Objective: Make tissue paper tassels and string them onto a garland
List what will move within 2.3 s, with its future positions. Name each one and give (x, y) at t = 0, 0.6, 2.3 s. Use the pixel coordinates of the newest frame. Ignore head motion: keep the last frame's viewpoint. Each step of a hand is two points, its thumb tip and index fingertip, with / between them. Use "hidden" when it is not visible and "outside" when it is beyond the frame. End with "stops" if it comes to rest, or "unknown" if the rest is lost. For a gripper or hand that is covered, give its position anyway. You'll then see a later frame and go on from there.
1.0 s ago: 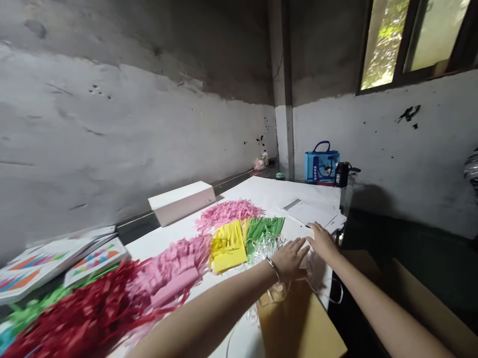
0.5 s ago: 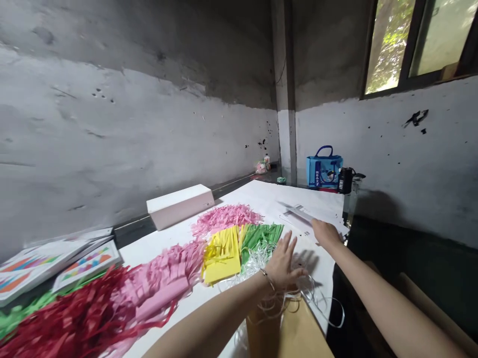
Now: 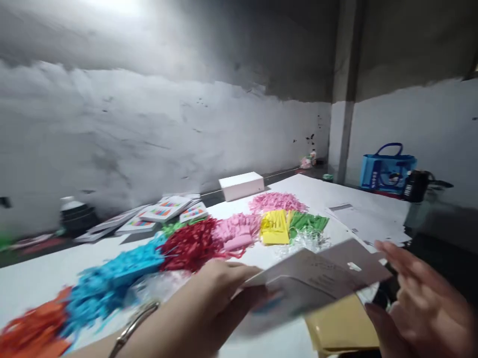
flat white tassel bunting box: (306, 285) outside outside
left hand: (270, 291)/(274, 307) outside outside/(232, 329)
right hand: (360, 293)/(386, 254) outside (229, 326)/(228, 312)

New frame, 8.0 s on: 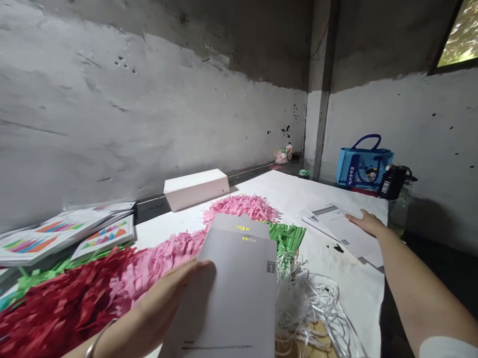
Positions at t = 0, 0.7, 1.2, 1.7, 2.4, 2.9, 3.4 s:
flat white tassel bunting box: (228, 296) (265, 305) outside hidden hidden hidden hidden
stack of flat white boxes: (345, 234) (338, 242) (337, 271) hidden hidden hidden hidden
left hand: (214, 264)/(224, 271) (251, 262)/(250, 275) (146, 321)/(160, 328) unknown
right hand: (354, 218)/(359, 214) (340, 228)/(345, 223) (333, 235)/(337, 227) unknown

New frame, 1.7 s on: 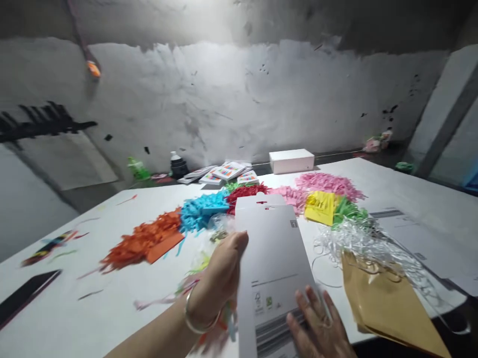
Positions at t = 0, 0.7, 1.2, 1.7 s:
flat white tassel bunting box: (275, 278) (278, 311) (266, 338) outside
left hand: (256, 232)/(259, 229) (246, 353)/(257, 343) (249, 335)/(253, 356) (251, 357)/(263, 346)
right hand: (295, 337)/(283, 324) (312, 327)/(320, 287) (295, 315)/(294, 288) outside

